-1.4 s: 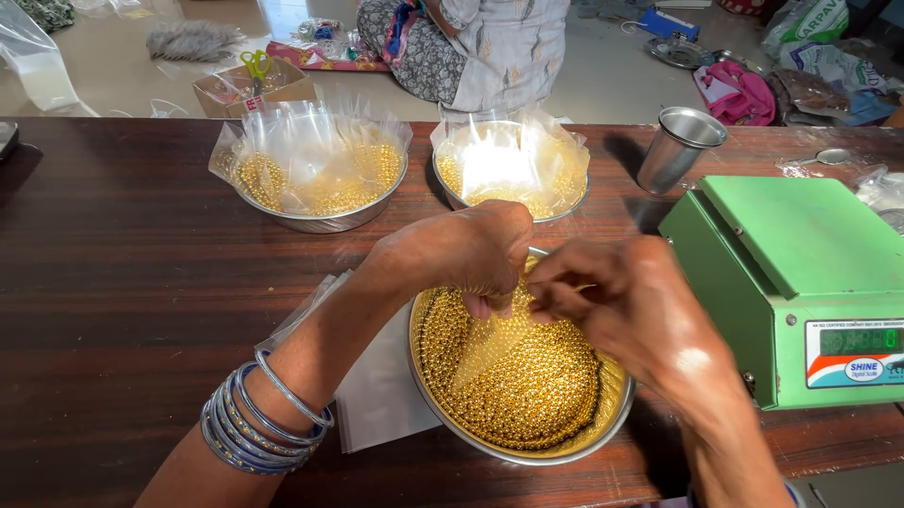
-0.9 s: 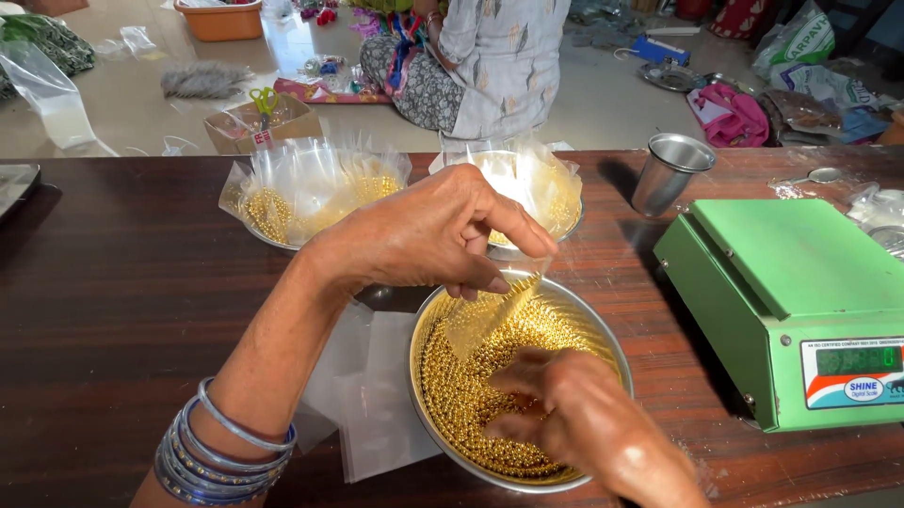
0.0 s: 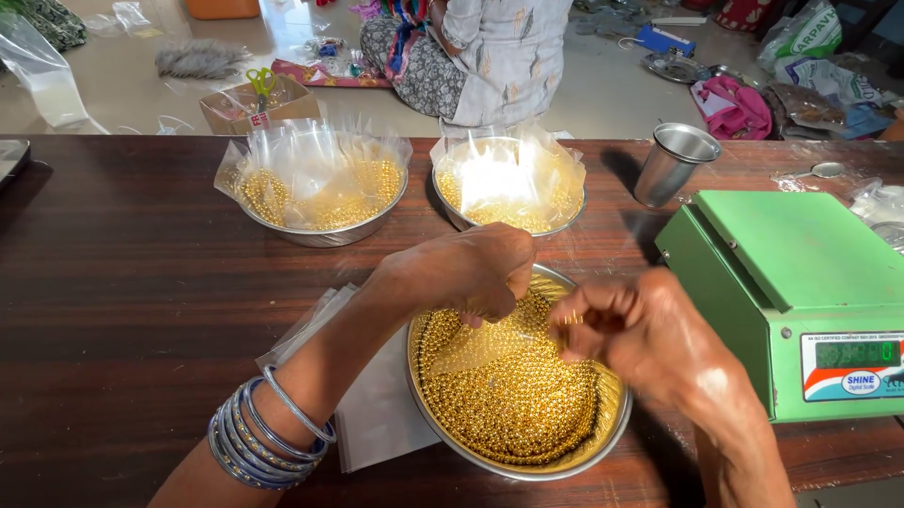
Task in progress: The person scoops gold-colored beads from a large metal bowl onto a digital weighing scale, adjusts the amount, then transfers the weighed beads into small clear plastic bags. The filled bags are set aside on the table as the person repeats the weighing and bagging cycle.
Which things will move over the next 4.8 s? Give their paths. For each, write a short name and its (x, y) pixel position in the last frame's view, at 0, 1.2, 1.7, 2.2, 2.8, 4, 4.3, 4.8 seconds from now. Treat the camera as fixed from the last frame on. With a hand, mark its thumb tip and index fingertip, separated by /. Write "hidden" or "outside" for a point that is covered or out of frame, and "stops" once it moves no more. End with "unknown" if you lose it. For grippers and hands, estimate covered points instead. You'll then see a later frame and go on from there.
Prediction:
small clear plastic bag of gold beads: (494, 343) (539, 352) (538, 296) (572, 311) (591, 323) (616, 318) (668, 301) (723, 260)
left hand: (486, 309)/(482, 311) (554, 286)/(528, 267) (548, 278)/(493, 271) (533, 252)/(531, 276) (560, 249)/(573, 274) (620, 291)/(635, 311) (606, 290)/(617, 301) (687, 230)/(687, 244)
right hand: (570, 322)/(556, 329) (554, 329)/(548, 304) (579, 310)/(564, 306) (608, 309)/(587, 297) (651, 300)/(633, 294) (688, 309)/(672, 313) (716, 307)/(695, 316) (824, 265)/(812, 248)

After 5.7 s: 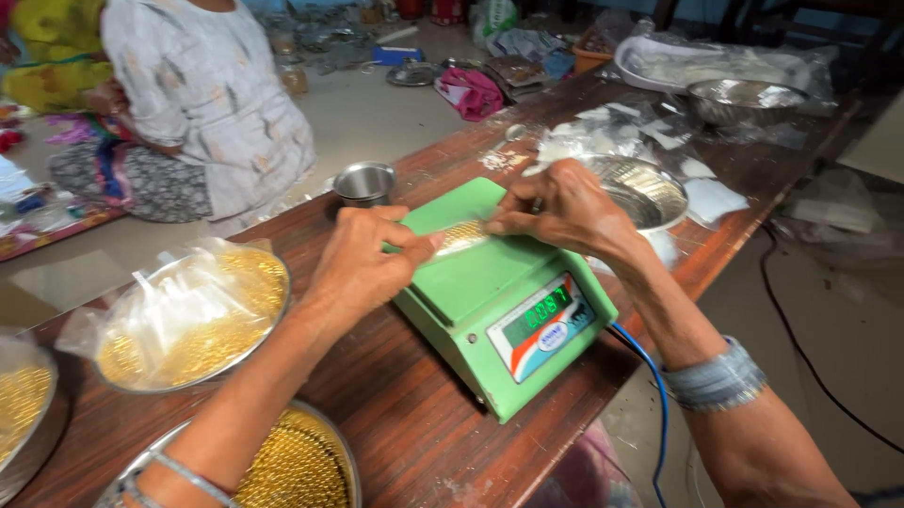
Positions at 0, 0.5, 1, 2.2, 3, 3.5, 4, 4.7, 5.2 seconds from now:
small clear plastic bag of gold beads: (462, 237) (443, 235) stops
left hand: (433, 246)/(430, 252) (449, 288)/(423, 233) (415, 346)/(390, 258) (400, 360)/(378, 280) (405, 364)/(386, 280) (415, 341)/(397, 258) (427, 310)/(424, 249) (459, 282)/(438, 254) (412, 251)/(402, 250)
right hand: (493, 229)/(497, 217) (552, 246)/(555, 202) (674, 331)/(669, 323) (693, 341)/(680, 337) (694, 346)/(684, 342) (670, 318)/(659, 317) (535, 199)/(532, 198) (502, 198)/(494, 200) (492, 206)/(482, 197)

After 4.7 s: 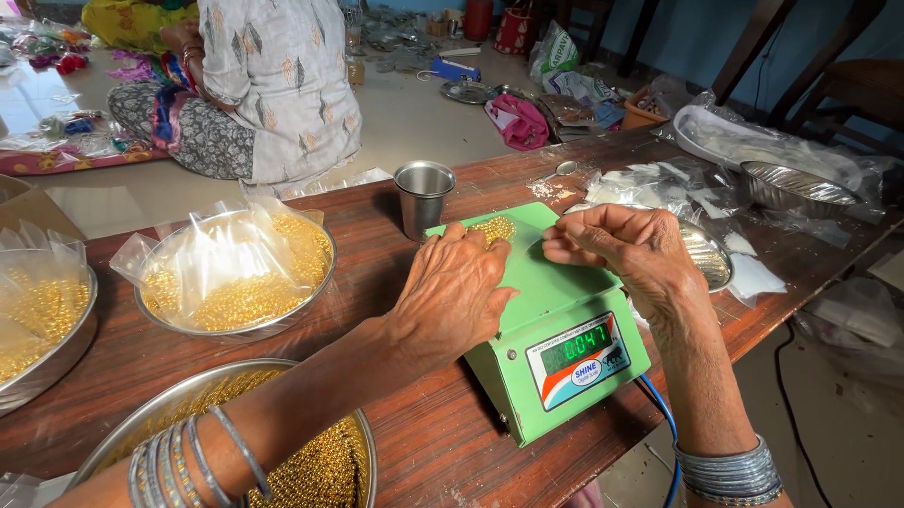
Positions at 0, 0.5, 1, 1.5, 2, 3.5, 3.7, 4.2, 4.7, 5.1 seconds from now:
small clear plastic bag of gold beads: (501, 237) (504, 242) (374, 295) (232, 390) (172, 298) (201, 296) (195, 283) (237, 274) (239, 281) (246, 288)
left hand: (510, 298)/(495, 265) (471, 257)/(462, 252) (318, 258)/(301, 255) (171, 389)/(138, 355) (16, 265)/(6, 274) (126, 298)/(126, 302) (118, 275)/(112, 254) (189, 271)/(175, 263) (193, 272)/(187, 274) (205, 271)/(194, 268)
right hand: (572, 226)/(562, 227) (563, 232)/(553, 220) (451, 412)/(445, 403) (299, 482)/(307, 462) (221, 279)/(227, 283) (216, 297)/(262, 295) (210, 290)/(234, 299) (245, 280)/(271, 276) (263, 295)/(255, 290) (260, 292)/(254, 286)

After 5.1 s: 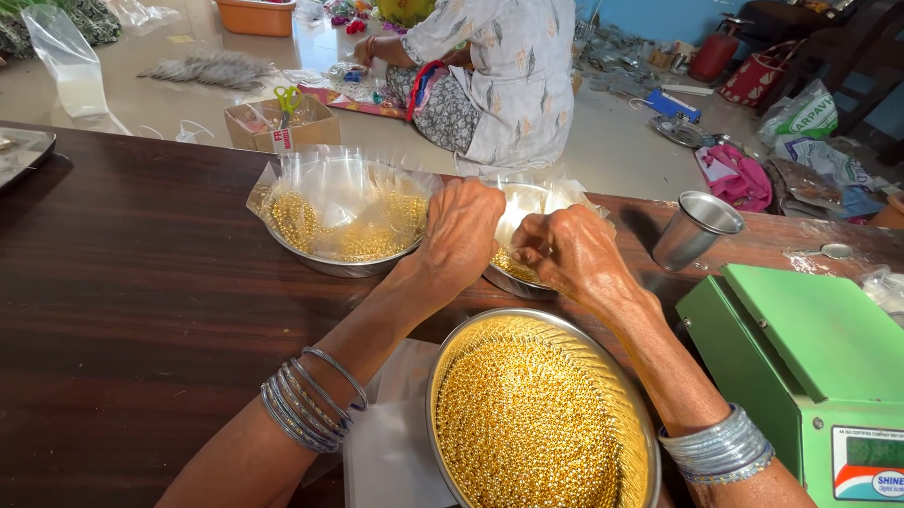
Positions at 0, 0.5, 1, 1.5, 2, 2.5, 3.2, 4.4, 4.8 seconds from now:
small clear plastic bag: hidden hidden (409, 454) (406, 435) (392, 418) (391, 415) (381, 441) (570, 366) (592, 367)
left hand: (487, 224)/(482, 219) (479, 215)/(484, 214) (431, 130)/(405, 113) (405, 68)/(356, 52) (376, 79)/(352, 31) (390, 82)/(345, 49) (432, 97)/(362, 93) (591, 331)/(550, 332) (604, 338)/(564, 339)
right hand: (535, 258)/(532, 251) (538, 256)/(531, 238) outside (394, 478)/(399, 459) (396, 432)/(407, 423) (413, 444)/(398, 419) (391, 439)/(395, 430) (627, 409)/(597, 404) (626, 406)/(610, 410)

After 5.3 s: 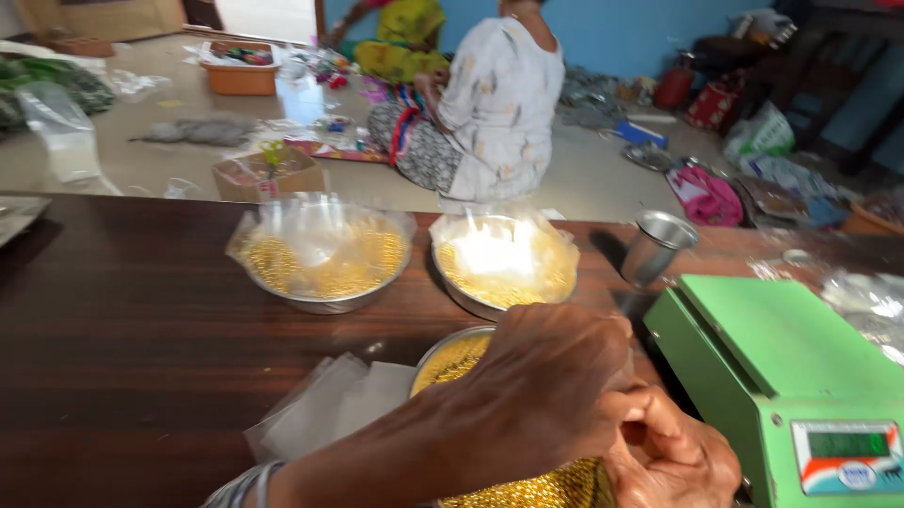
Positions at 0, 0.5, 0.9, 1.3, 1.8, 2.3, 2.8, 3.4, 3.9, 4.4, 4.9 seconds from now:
small clear plastic bag: (555, 415) (548, 451) (580, 449) (590, 432) (604, 408) hidden hidden (480, 330) (470, 328) (487, 403) (515, 422)
left hand: (625, 403)/(586, 382) (597, 394)/(594, 357) (603, 420)/(605, 383) (631, 415)/(646, 413) (604, 380)/(604, 366) (616, 364)/(618, 360) (604, 346)/(617, 343) (500, 289)/(514, 268) (457, 271)/(464, 263) (470, 366)/(474, 363) (497, 412)/(488, 390)
right hand: (594, 411)/(603, 412) (571, 411)/(580, 407) (603, 401)/(603, 404) (664, 380)/(676, 377) (650, 409)/(650, 378) (587, 391)/(589, 363) (566, 391)/(561, 335) (515, 478)/(505, 400) (467, 446)/(468, 388) (545, 455)/(528, 446) (543, 391)/(531, 366)

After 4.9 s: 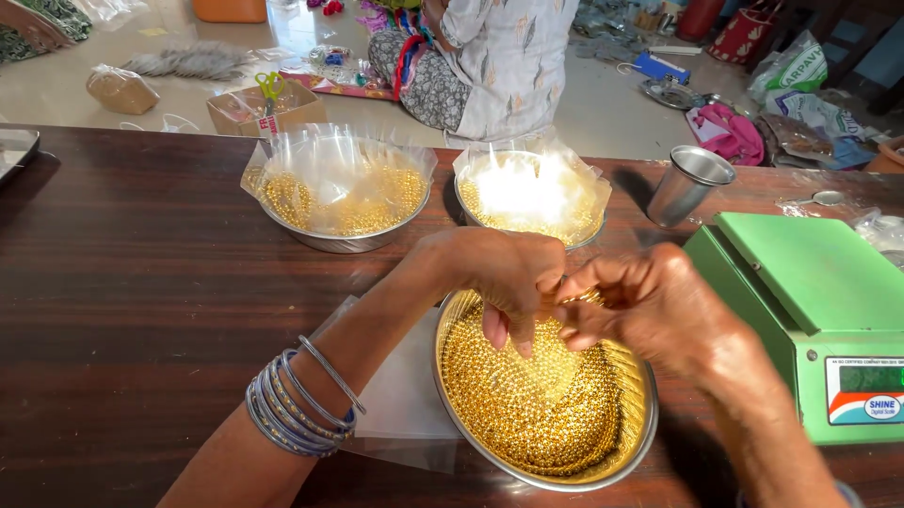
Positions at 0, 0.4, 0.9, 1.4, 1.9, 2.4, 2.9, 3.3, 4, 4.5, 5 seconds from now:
small clear plastic bag: (540, 360) (535, 364) (521, 360) (516, 355) (537, 359) (530, 346) (546, 326) (553, 331) (591, 303) (645, 260) (642, 286)
left hand: (521, 350)/(512, 329) (516, 352)/(511, 322) (502, 344)/(505, 317) (500, 338)/(497, 309) (512, 347)/(505, 320) (516, 334)/(504, 310) (564, 322)/(528, 303) (549, 310)/(525, 303) (578, 288)/(549, 282) (635, 263)/(624, 177) (640, 271)/(620, 276)
right hand: (570, 330)/(557, 305) (570, 334)/(552, 327) (542, 464)/(560, 387) (550, 418)/(542, 407) (554, 322)/(544, 305) (604, 354)/(600, 357) (585, 329)/(583, 341) (612, 322)/(602, 310) (635, 334)/(632, 305) (688, 295)/(677, 279) (694, 308)/(684, 298)

